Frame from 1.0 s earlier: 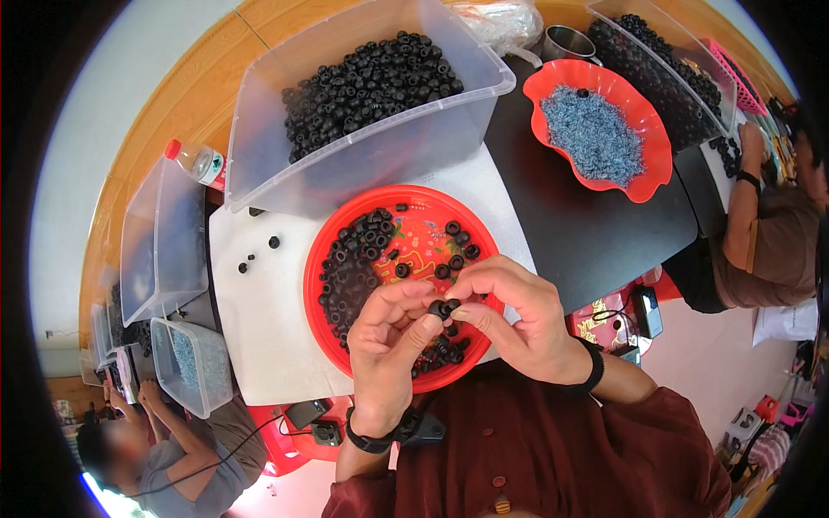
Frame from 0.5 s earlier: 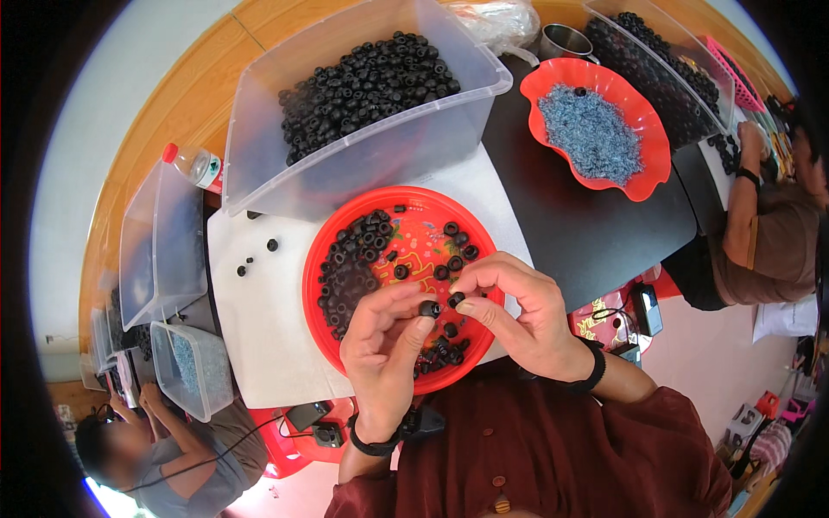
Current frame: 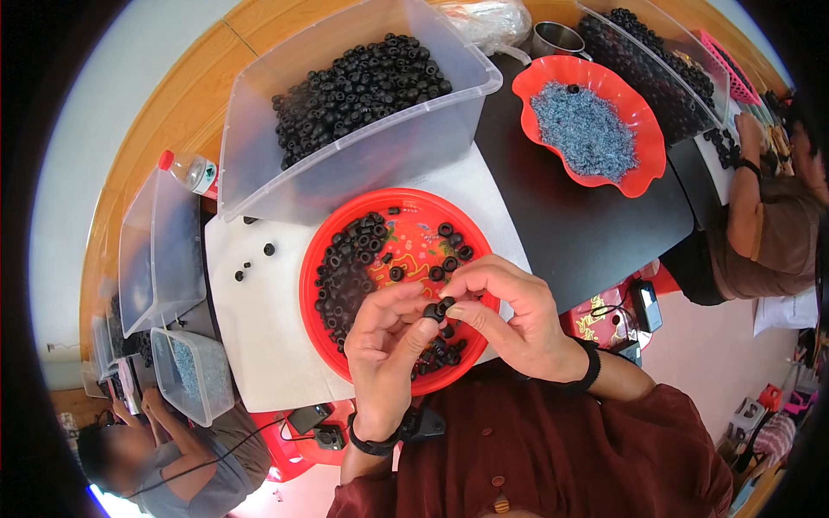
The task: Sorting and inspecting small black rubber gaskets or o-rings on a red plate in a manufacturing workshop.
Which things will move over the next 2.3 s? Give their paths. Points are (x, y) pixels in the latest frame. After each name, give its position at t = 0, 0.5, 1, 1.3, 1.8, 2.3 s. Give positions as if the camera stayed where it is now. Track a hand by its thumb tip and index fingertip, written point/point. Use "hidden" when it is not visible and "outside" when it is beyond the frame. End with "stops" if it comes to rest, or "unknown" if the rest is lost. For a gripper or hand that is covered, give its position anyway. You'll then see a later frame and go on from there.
black rubber ring: (434, 312) (434, 308) (437, 304) (451, 319) (456, 315) (443, 318)
left hand: (429, 321)/(413, 286) (432, 316)/(417, 280) (431, 311)/(422, 279) (441, 324)/(438, 289) (447, 327)/(445, 299) (433, 318)/(444, 300)

